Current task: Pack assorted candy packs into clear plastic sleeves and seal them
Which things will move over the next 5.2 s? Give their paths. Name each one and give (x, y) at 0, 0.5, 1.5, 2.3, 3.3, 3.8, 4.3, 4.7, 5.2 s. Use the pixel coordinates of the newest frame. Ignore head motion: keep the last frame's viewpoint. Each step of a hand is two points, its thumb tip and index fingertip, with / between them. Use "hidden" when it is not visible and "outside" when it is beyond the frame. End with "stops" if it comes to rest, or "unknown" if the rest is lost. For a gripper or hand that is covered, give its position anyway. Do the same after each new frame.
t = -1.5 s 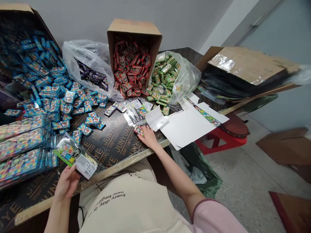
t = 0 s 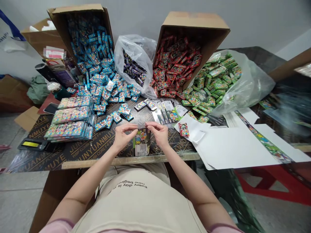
clear sleeve with green printed card: (141, 142) (142, 143) (120, 144) (119, 145) (120, 138) (116, 141) (117, 140) (122, 140) (124, 141)
blue candy pack: (124, 109) (124, 109) (124, 110) (144, 135) hidden hidden hidden hidden hidden
purple candy pack: (140, 106) (140, 106) (140, 106) (140, 106) (140, 106) (131, 123) (139, 133) (137, 139) hidden
left hand: (137, 128)/(138, 127) (139, 129)/(139, 129) (103, 137)/(101, 136) (130, 150)/(133, 134) (125, 147)/(126, 125) (127, 130)/(121, 121) (129, 147)/(127, 126) (124, 148)/(122, 125) (128, 147)/(129, 127)
right hand: (147, 125)/(146, 124) (145, 127)/(146, 127) (126, 117)/(126, 107) (141, 143)/(143, 128) (138, 119)/(139, 110) (130, 127)/(131, 115) (139, 141)/(135, 126) (138, 146)/(135, 127) (157, 103)/(160, 98)

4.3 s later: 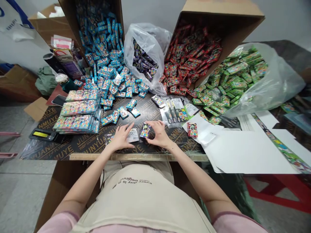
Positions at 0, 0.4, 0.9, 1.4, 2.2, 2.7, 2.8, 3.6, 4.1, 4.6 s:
clear sleeve with green printed card: (123, 137) (129, 137) (131, 138) (130, 138) (129, 139) (132, 139) (132, 137) (131, 140) stops
red candy pack: hidden hidden hidden (170, 93) (153, 130) (147, 136) (146, 133) hidden hidden hidden
green candy pack: hidden hidden hidden hidden hidden hidden hidden hidden (203, 101) (189, 101)
left hand: (136, 144)/(134, 123) (131, 145)/(129, 121) (134, 144)/(136, 124) (140, 138)/(139, 121) (142, 148)/(141, 128) (136, 146)/(135, 124) (137, 144)/(133, 122) (137, 145)/(140, 128) (137, 139)/(138, 132) (138, 136)/(139, 131)
right hand: (146, 139)/(143, 123) (145, 144)/(143, 125) (167, 101)/(170, 95) (173, 92)/(171, 91) (151, 138)/(152, 123) (146, 147)/(149, 126) (146, 144)/(151, 125) (202, 99)/(200, 99) (198, 102)/(207, 98) (186, 106)/(190, 90)

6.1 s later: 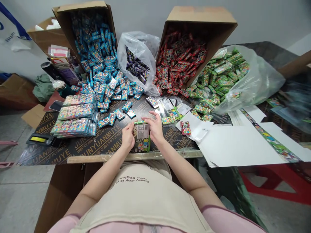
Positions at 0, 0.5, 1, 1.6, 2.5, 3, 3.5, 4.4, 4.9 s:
left hand: (134, 122)/(138, 122) (138, 123)/(137, 123) (141, 125)/(139, 126) (142, 127)/(147, 126) (140, 126)/(144, 125) (139, 126)/(144, 125) (139, 126)/(144, 124) (138, 126)/(142, 124) (136, 128)/(139, 128)
right hand: (144, 118)/(150, 112) (149, 122)/(149, 121) (147, 122)/(147, 124) (206, 132)/(217, 128) (214, 128)/(210, 128) (214, 126)/(215, 124) (211, 126)/(210, 126) (200, 121)/(198, 121) (138, 124)/(141, 125)

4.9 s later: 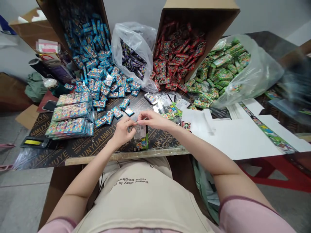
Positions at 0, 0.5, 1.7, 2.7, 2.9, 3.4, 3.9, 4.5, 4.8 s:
clear sleeve with green printed card: (140, 137) (140, 136) (118, 131) (118, 137) (128, 128) (141, 136) (140, 137) stops
white sticker backing sheet: (198, 122) (198, 122) (150, 152) (245, 192) hidden hidden hidden hidden hidden
left hand: (134, 127)/(137, 127) (138, 124)/(137, 124) (149, 132)/(145, 139) (129, 141)/(132, 135) (133, 130)/(131, 125) (140, 124)/(141, 122) (138, 125)/(141, 125) (140, 126)/(140, 127) (136, 126)/(138, 127)
right hand: (136, 123)/(139, 123) (136, 121)/(136, 116) (157, 131)/(156, 132) (262, 200)/(305, 219) (267, 193)/(291, 201) (169, 117)/(167, 117) (147, 119)/(146, 105) (147, 119)/(150, 103) (140, 119)/(141, 97)

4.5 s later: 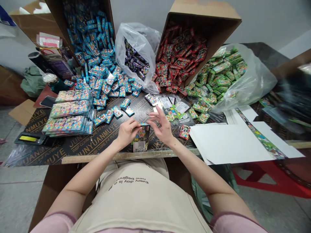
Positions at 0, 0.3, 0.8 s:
right hand: (149, 120)/(153, 104) (143, 120)/(145, 97) (141, 120)/(143, 122)

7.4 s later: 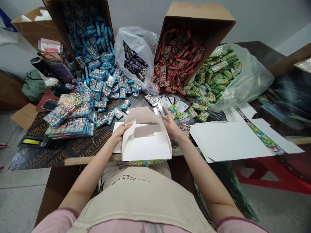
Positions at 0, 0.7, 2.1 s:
white printed cardboard display box: (145, 138) (144, 144) (168, 147)
left hand: (134, 124)/(132, 124) (134, 137)/(130, 125) (167, 176)/(165, 141)
right hand: (157, 122)/(161, 108) (147, 136)/(144, 119) (237, 111)/(190, 99)

